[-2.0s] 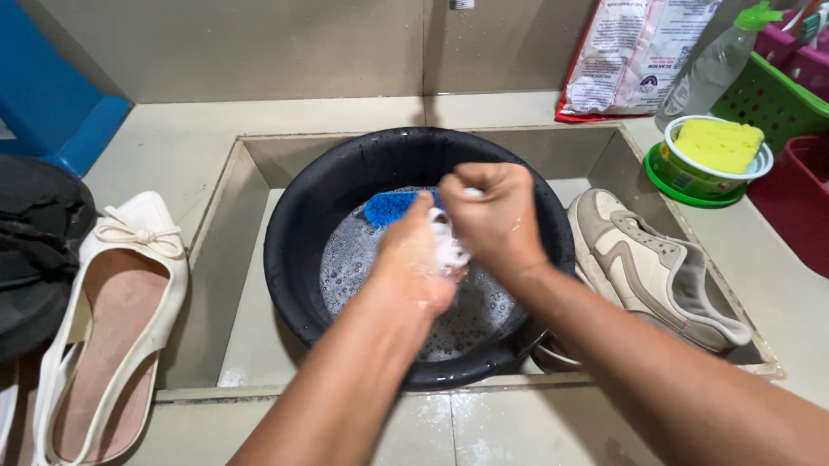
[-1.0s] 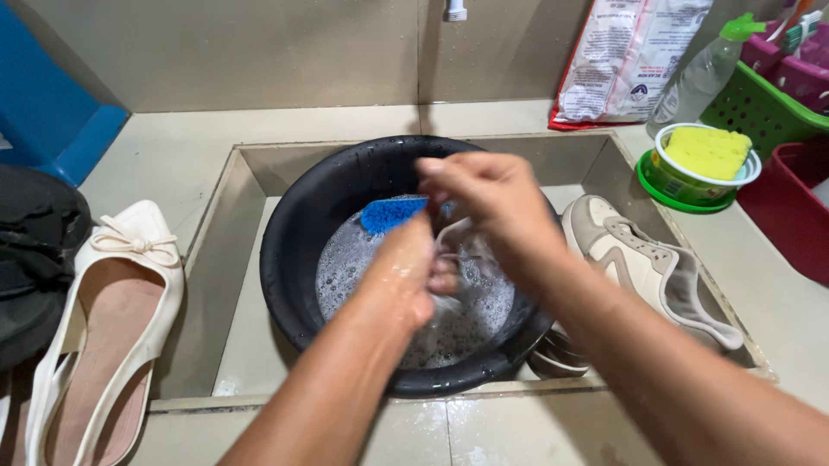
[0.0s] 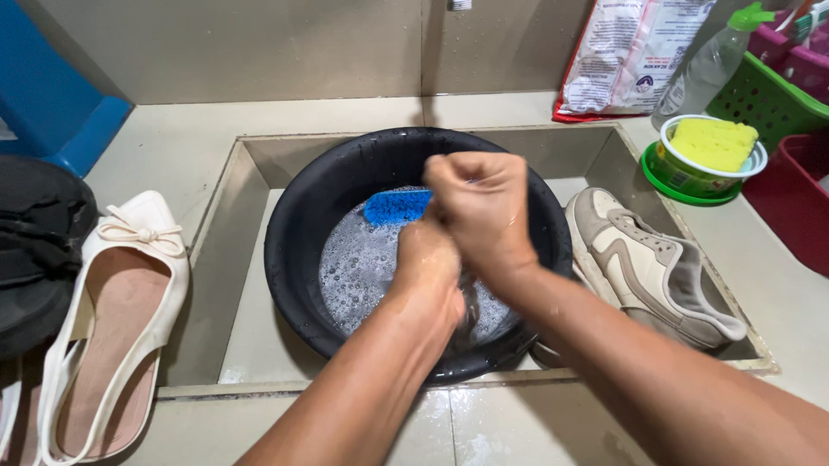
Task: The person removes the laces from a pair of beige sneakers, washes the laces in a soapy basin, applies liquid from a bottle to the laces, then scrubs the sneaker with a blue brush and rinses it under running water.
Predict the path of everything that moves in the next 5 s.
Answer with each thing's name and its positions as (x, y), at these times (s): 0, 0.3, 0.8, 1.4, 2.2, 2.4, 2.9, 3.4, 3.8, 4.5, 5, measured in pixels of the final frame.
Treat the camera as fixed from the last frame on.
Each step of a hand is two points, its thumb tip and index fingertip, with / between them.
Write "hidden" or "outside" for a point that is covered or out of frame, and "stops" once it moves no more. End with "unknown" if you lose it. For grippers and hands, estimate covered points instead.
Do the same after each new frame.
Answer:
bunch of white shoelaces: (468, 300) (462, 317) (464, 242) (429, 217) (472, 320) (470, 264) (440, 232) (465, 322) (468, 325) (453, 241) (475, 301)
left hand: (435, 208)/(463, 213) (444, 208)/(468, 212) (445, 198)/(465, 220) (401, 168)/(404, 195) (447, 202)/(473, 208) (452, 175)/(468, 205) (429, 156)/(436, 187) (432, 194)/(468, 203) (417, 202)/(449, 205) (420, 188)/(437, 214) (451, 189)/(471, 200)
right hand: (432, 162)/(447, 207) (428, 165)/(443, 212) (456, 154)/(466, 205) (485, 161)/(491, 212) (413, 168)/(449, 215) (464, 150)/(483, 196) (478, 136)/(490, 188) (400, 175)/(430, 236) (393, 176)/(439, 222) (488, 141)/(502, 189) (419, 148)/(436, 207)

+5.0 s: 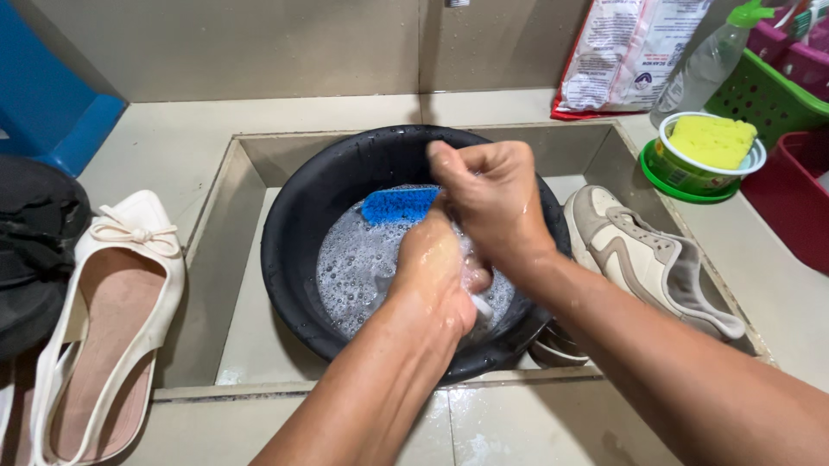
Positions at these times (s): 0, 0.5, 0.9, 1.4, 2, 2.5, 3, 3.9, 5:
bunch of white shoelaces: (477, 298) (475, 299) (479, 308) (450, 240) (422, 276) (401, 205) (437, 261) (441, 254) (384, 216)
left hand: (453, 185)/(473, 197) (449, 194)/(472, 194) (447, 199)/(473, 202) (416, 198)/(437, 222) (387, 309)/(387, 289) (366, 186)/(364, 169) (399, 202)/(433, 215) (426, 178)/(440, 201) (354, 150)/(387, 192)
right hand: (421, 144)/(438, 203) (418, 153)/(446, 207) (421, 152)/(445, 207) (494, 138)/(505, 191) (439, 245)/(425, 253) (410, 239)/(411, 243) (397, 170)/(410, 219) (410, 158)/(416, 203) (507, 124)/(531, 175)

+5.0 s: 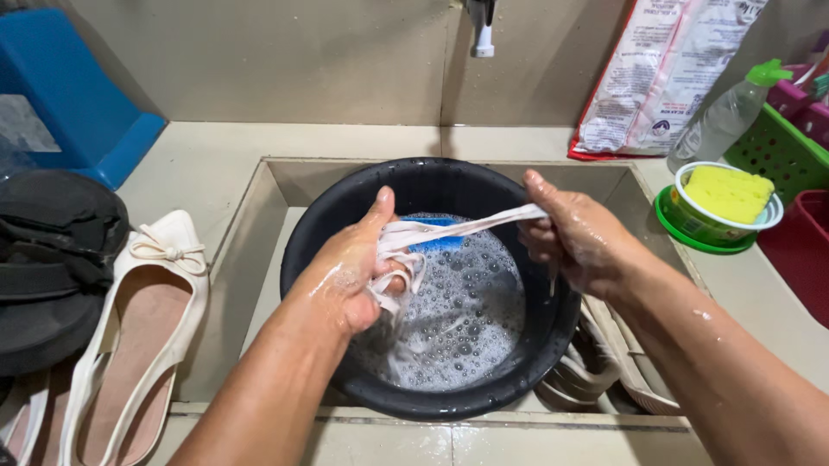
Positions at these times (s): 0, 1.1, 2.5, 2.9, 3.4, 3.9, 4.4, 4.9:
bunch of white shoelaces: (408, 252) (480, 318) (460, 265) (475, 309) (488, 293) (492, 271) (447, 225) (472, 271)
left hand: (385, 189)/(413, 230) (462, 216)/(481, 237) (447, 200)/(455, 234) (460, 218)/(481, 229) (466, 215)/(491, 220) (471, 204)/(493, 223) (408, 188)/(441, 184) (443, 214)/(471, 241)
right hand: (530, 174)/(552, 223) (451, 184)/(470, 221) (499, 178)/(515, 215) (436, 195)/(461, 227) (447, 182)/(462, 213) (478, 180)/(483, 215) (493, 214)/(479, 249) (453, 183)/(453, 223)

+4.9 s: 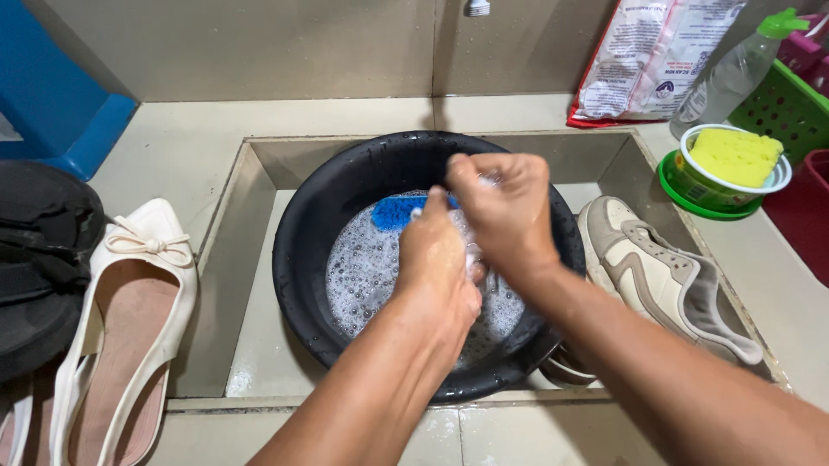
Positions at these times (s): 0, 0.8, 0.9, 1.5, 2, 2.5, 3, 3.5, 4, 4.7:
bunch of white shoelaces: (469, 249) (470, 251) (471, 242) (444, 227) (475, 296) (482, 285) (416, 259) (437, 224) (461, 273) (482, 232)
left hand: (434, 186)/(465, 215) (448, 189)/(472, 210) (447, 181)/(467, 211) (413, 175)/(415, 204) (446, 206)/(476, 209) (457, 208)/(480, 227) (400, 215)/(409, 223) (416, 207)/(429, 203) (437, 201)/(465, 204) (453, 219)/(485, 220)
right hand: (446, 151)/(448, 196) (461, 182)/(470, 215) (480, 180)/(489, 205) (491, 176)/(504, 218) (424, 159)/(459, 218) (440, 168)/(465, 215) (495, 205)/(483, 218) (439, 189)/(427, 216) (426, 177)/(434, 214) (486, 119)/(485, 155)

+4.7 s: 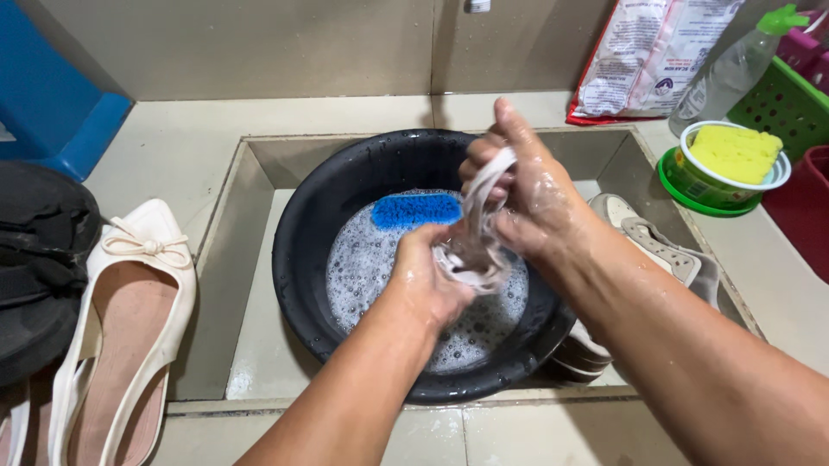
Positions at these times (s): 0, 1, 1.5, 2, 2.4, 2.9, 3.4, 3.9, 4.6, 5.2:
bunch of white shoelaces: (477, 233) (459, 249) (461, 255) (433, 221) (419, 211) (429, 224) (423, 218) (418, 210) (416, 223) (418, 242)
white plastic bottle: hidden outside (747, 187) (658, 177) (597, 170) (591, 146) (601, 128) (593, 127) (614, 138) (615, 114)
left hand: (447, 220)/(479, 221) (438, 213)/(466, 215) (445, 212)/(471, 218) (384, 171)/(434, 188) (382, 167)/(419, 173) (401, 181)/(433, 185) (400, 182)/(423, 182) (393, 174)/(416, 173) (392, 192)/(416, 190) (405, 184)/(426, 208)

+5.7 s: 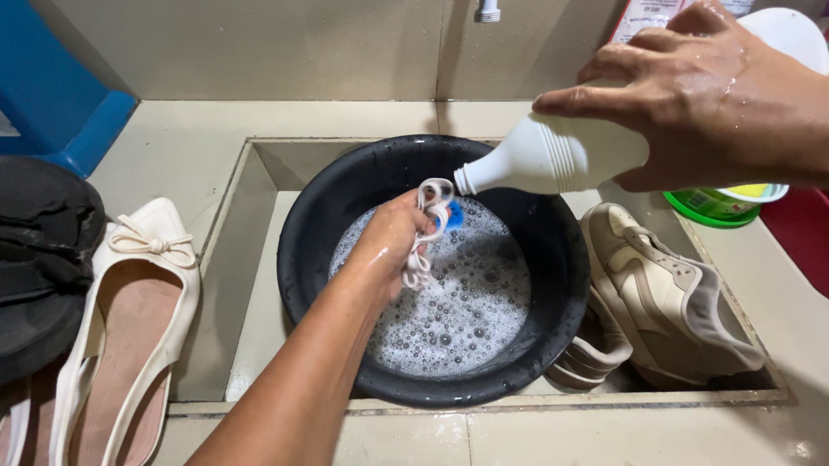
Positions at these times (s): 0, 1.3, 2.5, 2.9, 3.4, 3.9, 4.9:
bunch of white shoelaces: (427, 230) (415, 237) (399, 257) (413, 297) (425, 252) (435, 245) (442, 254)
white plastic bottle: (637, 119) (623, 146) (613, 166) (619, 168) (628, 154) stops
left hand: (428, 221)/(443, 210) (422, 214)/(427, 206) (391, 273)/(398, 269) (414, 295)/(415, 303) (436, 222)/(445, 235) (434, 203)/(450, 224) (432, 206)/(448, 224)
right hand: (622, 182)/(548, 109) (618, 201)/(526, 148) (612, 227)/(515, 157) (624, 222)/(523, 159) (624, 211)/(526, 156) (630, 214)/(526, 157) (629, 204)/(528, 150)

